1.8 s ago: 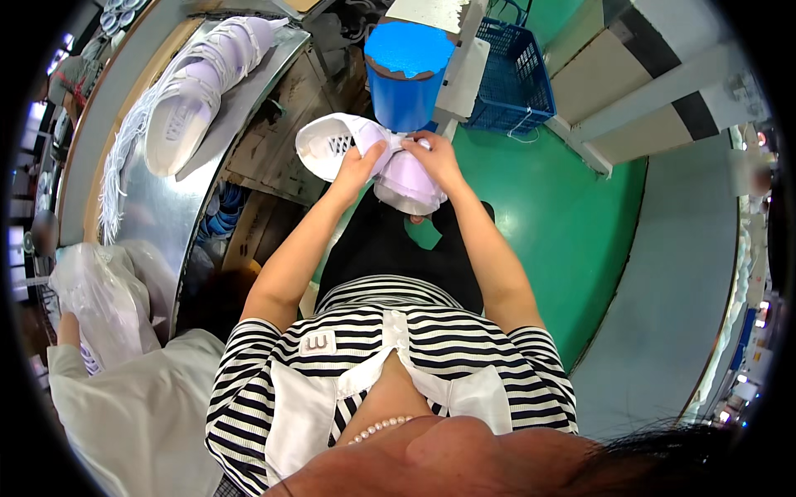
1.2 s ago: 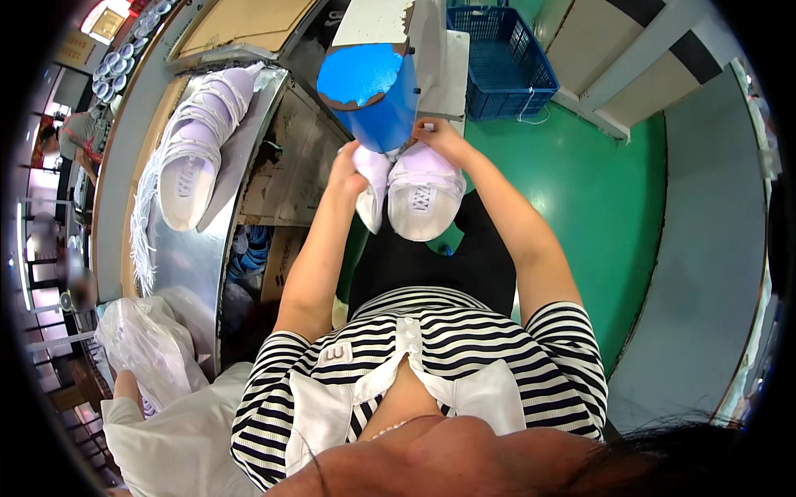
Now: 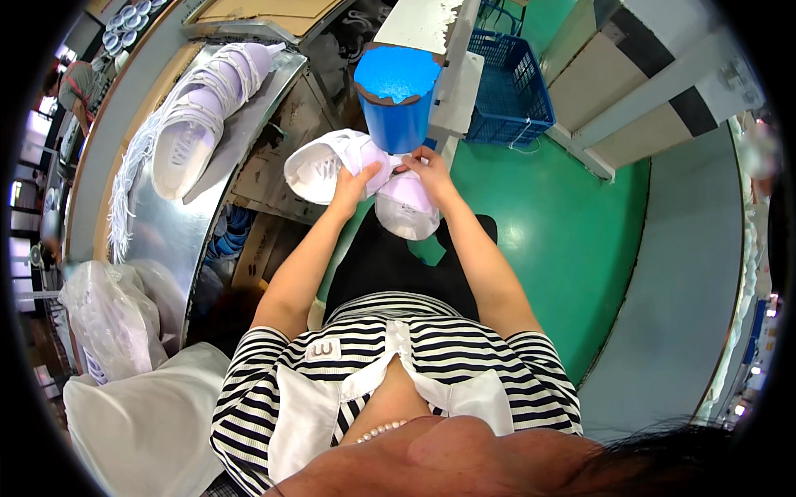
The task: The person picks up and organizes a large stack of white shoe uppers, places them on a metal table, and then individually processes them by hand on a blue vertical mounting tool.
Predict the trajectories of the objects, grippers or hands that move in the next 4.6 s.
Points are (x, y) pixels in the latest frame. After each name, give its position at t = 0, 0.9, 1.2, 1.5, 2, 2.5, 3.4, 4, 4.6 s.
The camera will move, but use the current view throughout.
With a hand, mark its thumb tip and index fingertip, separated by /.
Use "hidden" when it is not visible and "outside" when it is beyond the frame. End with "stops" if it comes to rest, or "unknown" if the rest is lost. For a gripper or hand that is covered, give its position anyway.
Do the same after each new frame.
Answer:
small bunch of white and lilac shoe uppers: (333, 165) (335, 207) (325, 174) (341, 179) (311, 208) (273, 229) (176, 209) hidden hidden
nested stack of white and lilac shoe uppers: (205, 112) (205, 112) (205, 112) (205, 112) (205, 112) (205, 112) (204, 111) (213, 9) (753, 161)
left hand: (378, 164)/(377, 153) (388, 195)/(375, 177) (376, 166)/(363, 147) (376, 160)/(377, 153) (325, 184)/(328, 175) (288, 224)/(285, 213) (196, 164)/(183, 179) (176, 82)/(180, 86) (734, 175)/(716, 161)
right hand: (406, 159)/(408, 163) (410, 160)/(403, 166) (407, 157)/(413, 159) (414, 153)/(418, 154) (394, 204)/(396, 195) (378, 135)/(378, 122) (258, 74)/(268, 76) outside unknown

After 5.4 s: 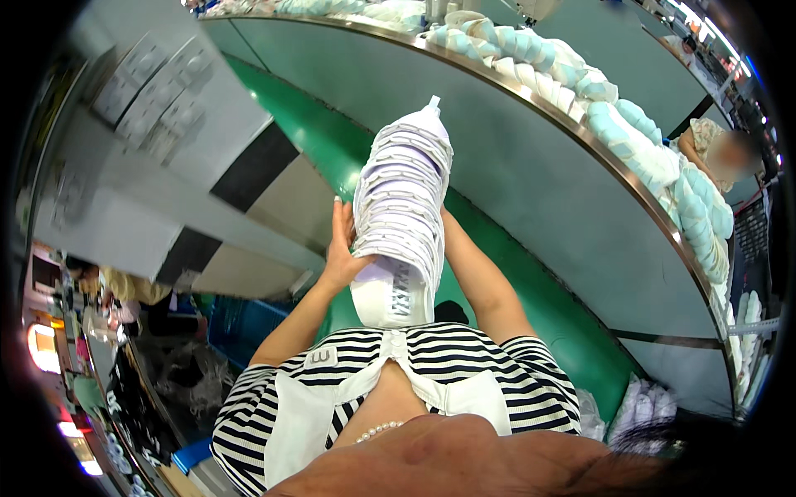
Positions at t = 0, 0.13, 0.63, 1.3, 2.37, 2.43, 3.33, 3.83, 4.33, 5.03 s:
nested stack of white and lilac shoe uppers: (402, 205) (404, 148) (346, 64) (293, 34) (251, 21) (248, 24) (206, 49) (178, 83) (164, 102) (152, 104)
left hand: (382, 252)/(340, 202) (395, 194)/(355, 151) (359, 96)/(321, 87) (303, 42)/(277, 47) (257, 28)/(243, 32) (254, 30)/(239, 33) (212, 49)/(201, 57) (180, 81)/(172, 88) (165, 100)/(156, 108) (150, 101)/(148, 107)

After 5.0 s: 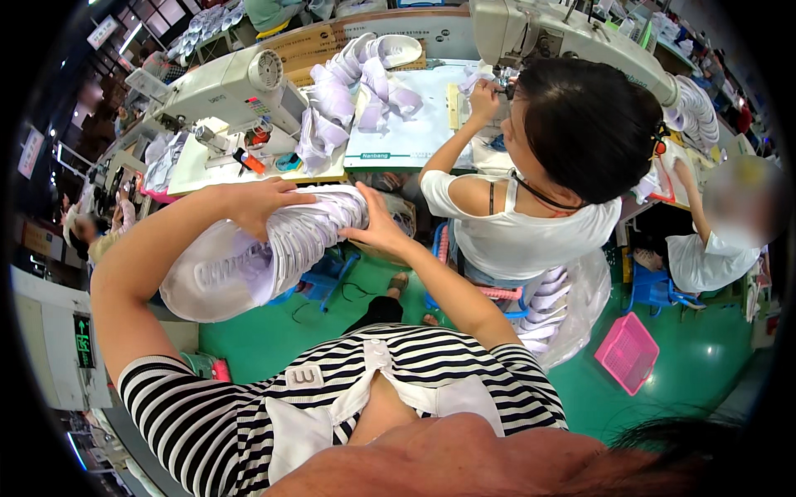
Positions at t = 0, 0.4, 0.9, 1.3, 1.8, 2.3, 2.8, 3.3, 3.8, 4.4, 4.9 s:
nested stack of white and lilac shoe uppers: (274, 242) (303, 234) (306, 236) (321, 223) (327, 217) (314, 225) (330, 229) (351, 257) (429, 374) (549, 389) (663, 347)
single white and lilac shoe upper: (403, 98) (403, 98) (406, 99) (428, 82) (400, 67) (395, 81) (381, 74) (384, 71) (384, 71) hidden hidden
left hand: (261, 242)/(315, 197) (279, 243)/(314, 199) (277, 246)/(304, 219) (286, 237)/(314, 206) (286, 228)/(315, 203) (281, 240)/(305, 214) (287, 241)/(314, 216) (313, 256)/(351, 234) (417, 362)/(468, 363) (564, 396)/(577, 392) (659, 376)/(669, 355)
right hand: (342, 234)/(362, 183) (381, 137)/(394, 120) (412, 116)/(415, 107) (421, 71)/(438, 64) (410, 58)/(423, 56) (388, 63)/(402, 65) (362, 69)/(384, 59) (341, 210)/(346, 206) (464, 390)/(465, 373) (551, 432)/(548, 421) (641, 390)/(639, 379)

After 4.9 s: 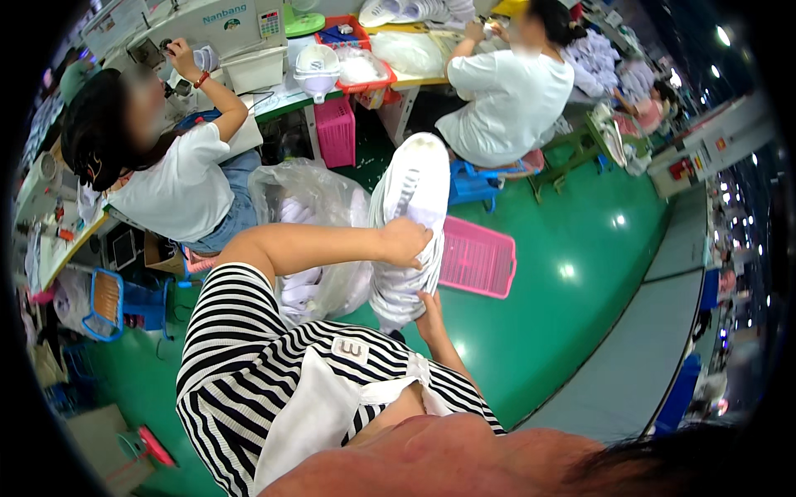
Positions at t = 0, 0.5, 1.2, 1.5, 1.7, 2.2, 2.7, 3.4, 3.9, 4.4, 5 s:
nested stack of white and lilac shoe uppers: (408, 230) (423, 64) (334, 25) (337, 38) (335, 39) (334, 49) stops
left hand: (420, 267)/(424, 235) (436, 67)/(441, 52) (344, 17)/(346, 16) (344, 38)/(343, 34) (347, 38)/(341, 33) (349, 29)/(346, 17) (373, 73)/(371, 53) (397, 237)/(394, 233) (537, 282)/(539, 277) (572, 293)/(569, 290) (632, 261)/(629, 259)
right hand: (421, 293)/(421, 281) (433, 112)/(418, 105) (336, 51)/(325, 50) (339, 57)/(324, 63) (349, 51)/(335, 67) (353, 51)/(341, 71) (369, 66)/(370, 65) (490, 187)/(489, 178) (574, 361)/(571, 361) (594, 357)/(592, 358) (618, 320)/(618, 321)

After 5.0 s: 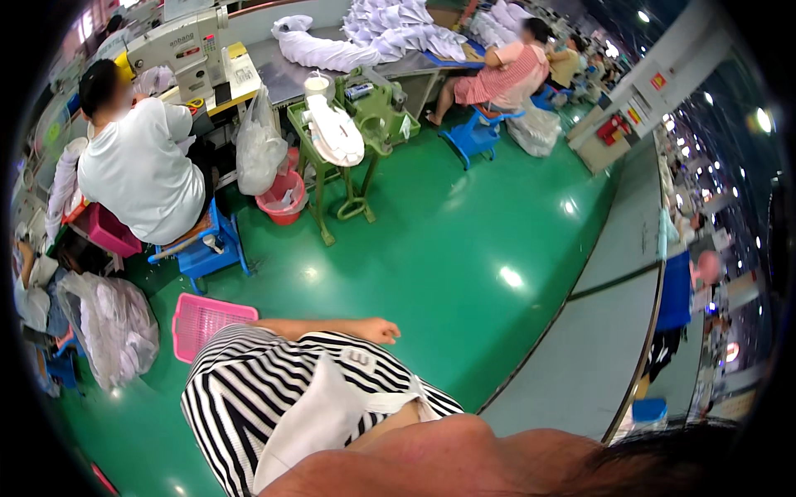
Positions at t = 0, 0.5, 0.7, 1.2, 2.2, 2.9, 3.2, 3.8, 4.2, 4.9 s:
left hand: (392, 344)/(397, 336) (448, 195)/(447, 191) (466, 148)/(464, 144) (424, 98)/(419, 98) (320, 38)/(312, 39) (283, 31)/(273, 32) (295, 33)/(285, 29) (340, 55)/(326, 58) (357, 58)/(351, 83) (347, 63)/(338, 90)
right hand: (440, 415)/(438, 419) (491, 260)/(487, 259) (504, 241)/(504, 242) (398, 50)/(393, 52) (293, 21)/(291, 17) (282, 23)/(282, 36) (293, 28)/(284, 35) (302, 42)/(291, 36) (287, 32)/(283, 41) (292, 37)/(289, 47)

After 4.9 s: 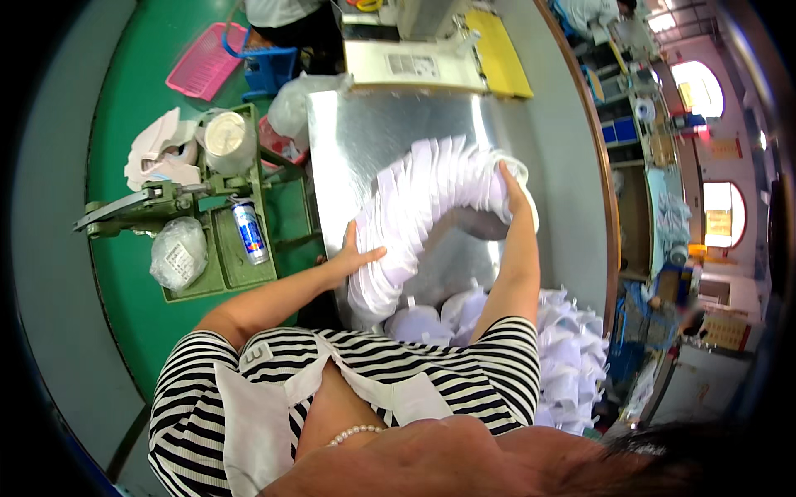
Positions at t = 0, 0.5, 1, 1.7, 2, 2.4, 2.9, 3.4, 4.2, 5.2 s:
long curved stack of lilac shoe uppers: (417, 193) (425, 188) (247, 188) hidden hidden hidden (78, 47) hidden hidden hidden
left hand: (382, 251)/(353, 228) (381, 264)/(370, 213) (226, 325)/(161, 278) (59, 354)/(38, 327) unknown
right hand: (504, 162)/(499, 169) (505, 183)/(510, 171) (621, 150)/(619, 115) unknown

